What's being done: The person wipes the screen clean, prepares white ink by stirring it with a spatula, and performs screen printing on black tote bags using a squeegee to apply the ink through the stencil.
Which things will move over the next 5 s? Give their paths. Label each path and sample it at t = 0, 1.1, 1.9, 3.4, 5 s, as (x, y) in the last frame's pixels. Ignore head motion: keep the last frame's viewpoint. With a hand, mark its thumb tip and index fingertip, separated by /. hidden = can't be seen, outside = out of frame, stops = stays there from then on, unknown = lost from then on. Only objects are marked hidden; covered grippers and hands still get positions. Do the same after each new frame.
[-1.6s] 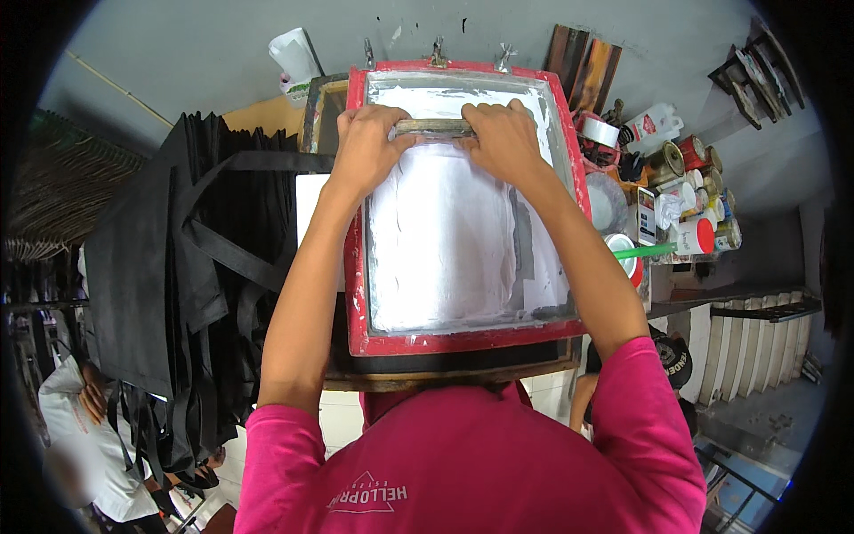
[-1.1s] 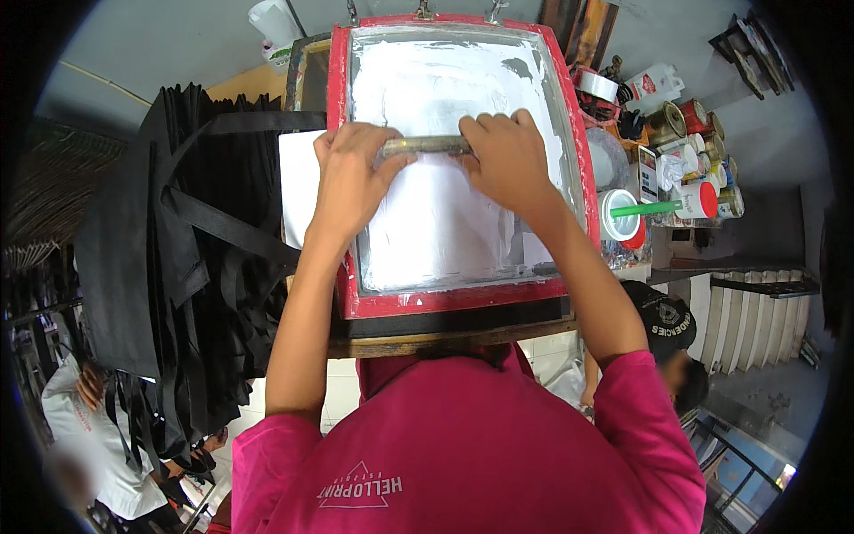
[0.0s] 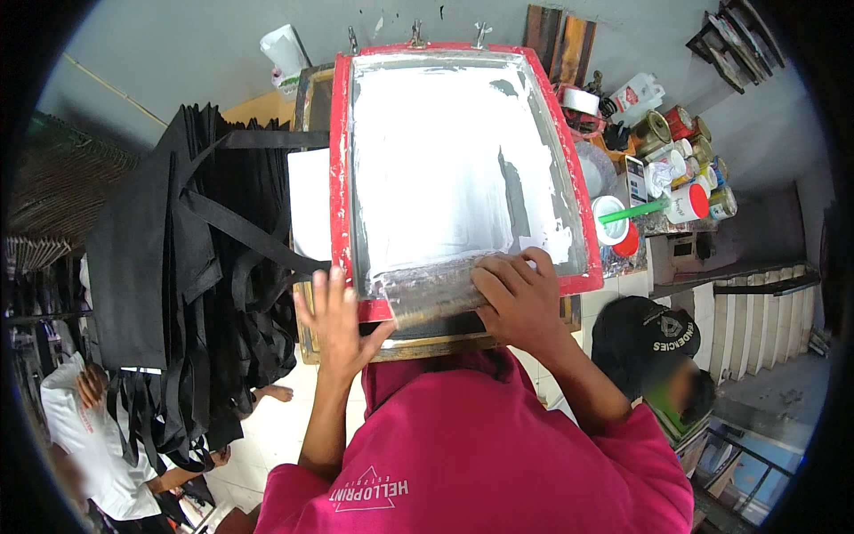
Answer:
red-framed printing screen: (456, 174) outside outside outside hidden
black tote bag: (440, 327) (443, 204) (143, 348) (128, 382) hidden
black tote bag: hidden hidden hidden (254, 271) (439, 212)
left hand: (399, 323)/(347, 284) (299, 247)/(298, 241) (78, 441)/(85, 429) (374, 311)/(362, 247) (519, 147)/(468, 89)

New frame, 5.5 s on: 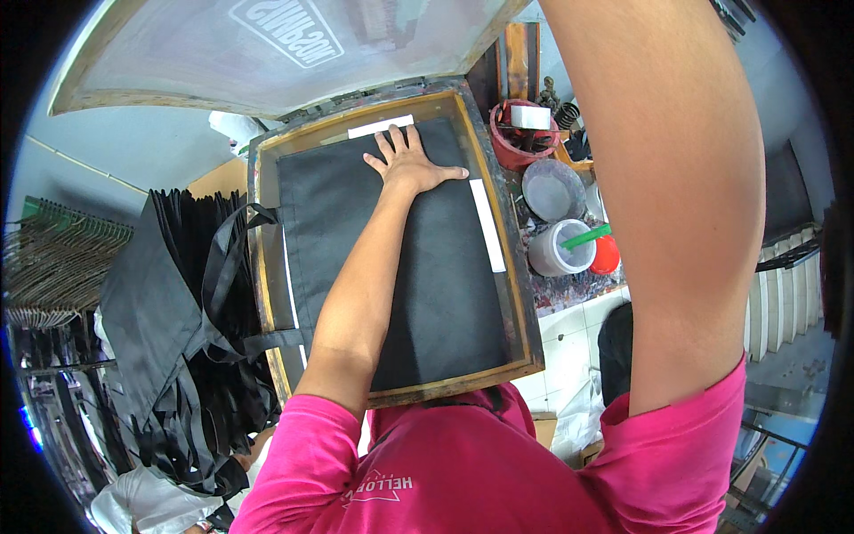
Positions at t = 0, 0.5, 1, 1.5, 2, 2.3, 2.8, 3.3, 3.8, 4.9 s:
wooden squeegee: hidden hidden (381, 310) (368, 279) (351, 148) (336, 160) (350, 169) (347, 167) (345, 171) (340, 166)
black tote bag: (398, 260) (416, 377) stops
left hand: (465, 178)/(406, 126) (433, 128)/(394, 95) (363, 376)/(379, 378) (367, 384)/(384, 375) (351, 366)/(371, 357) (319, 181)/(306, 154) (330, 189)/(323, 171) (313, 186)/(305, 170) (306, 189)/(296, 171) (326, 181)/(321, 168)

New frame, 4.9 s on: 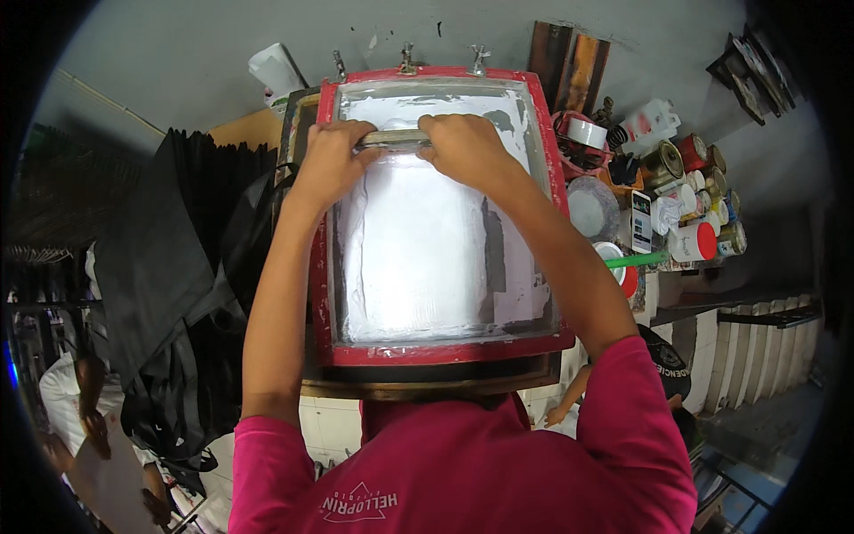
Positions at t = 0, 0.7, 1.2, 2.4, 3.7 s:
wooden squeegee: (395, 139) (404, 202) (408, 328) hidden hidden
red-framed printing screen: (440, 214) (440, 214) (440, 214) (438, 24) outside
black tote bag: (440, 374) (440, 374) (440, 374) (422, 244) (188, 312)
left hand: (378, 152)/(373, 137) (382, 215)/(377, 197) (382, 342)/(382, 316) (353, 319)/(307, 297) (90, 408)/(58, 323)
right hand: (426, 156)/(431, 130) (432, 212)/(442, 196) (445, 326)/(444, 313) unknown

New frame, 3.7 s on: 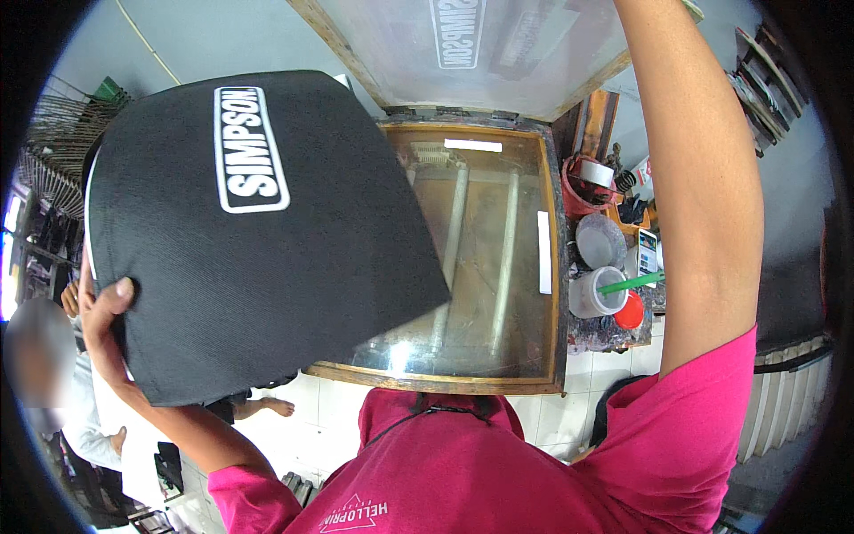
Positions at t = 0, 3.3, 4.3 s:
red-framed printing screen: (480, 47) (487, 29) hidden
black tote bag: hidden (191, 254) (429, 275)
left hand: (129, 286)/(119, 223) (229, 235)/(204, 215) (484, 304)/(470, 260)

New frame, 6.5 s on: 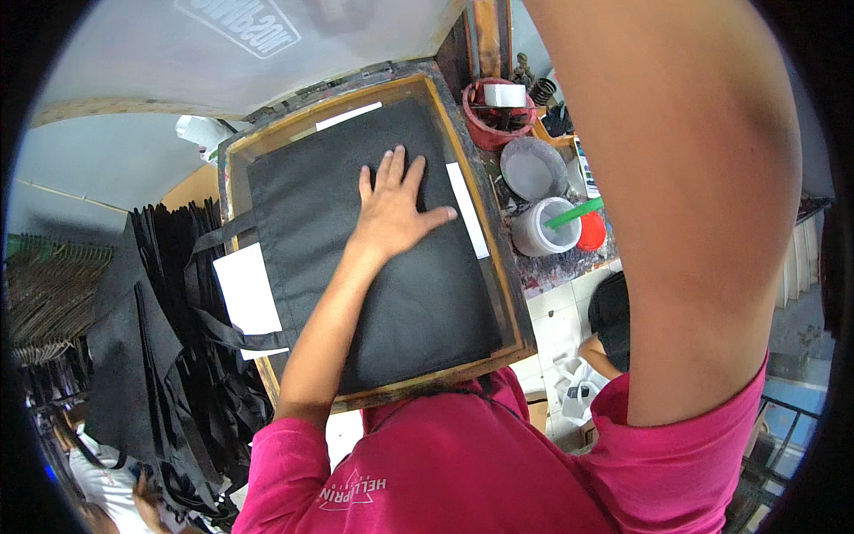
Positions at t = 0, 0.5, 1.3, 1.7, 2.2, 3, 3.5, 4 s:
wooden squeegee: hidden hidden (353, 302) (313, 145) (301, 169) (350, 315) (370, 349) (150, 83)
red-framed printing screen: hidden (253, 76) (379, 217) (376, 217) (372, 223) (372, 223) (372, 223) (321, 85)
black tote bag: (374, 247) (364, 391) stops
left hand: (451, 215)/(416, 157) (336, 199)/(320, 148) (349, 383)/(360, 375) (340, 386)/(356, 371) (276, 200)/(260, 174) (325, 339)/(315, 319) (347, 381)/(286, 358) (268, 350)/(247, 367)

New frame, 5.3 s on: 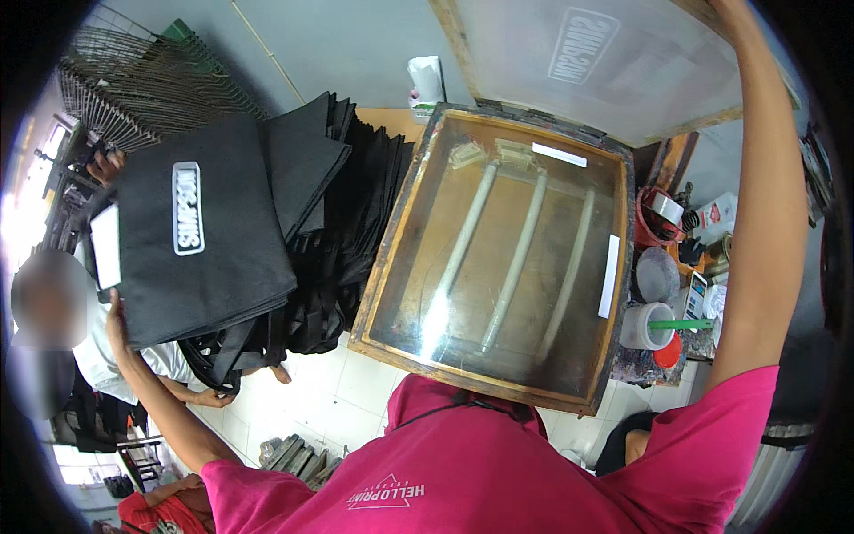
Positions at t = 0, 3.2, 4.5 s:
red-framed printing screen: (600, 60) (554, 66) (544, 240)
left hand: (125, 283)/(137, 287) (609, 182)/(586, 141) (461, 354)/(475, 354)
right hand: outside outside (565, 198)/(561, 187)

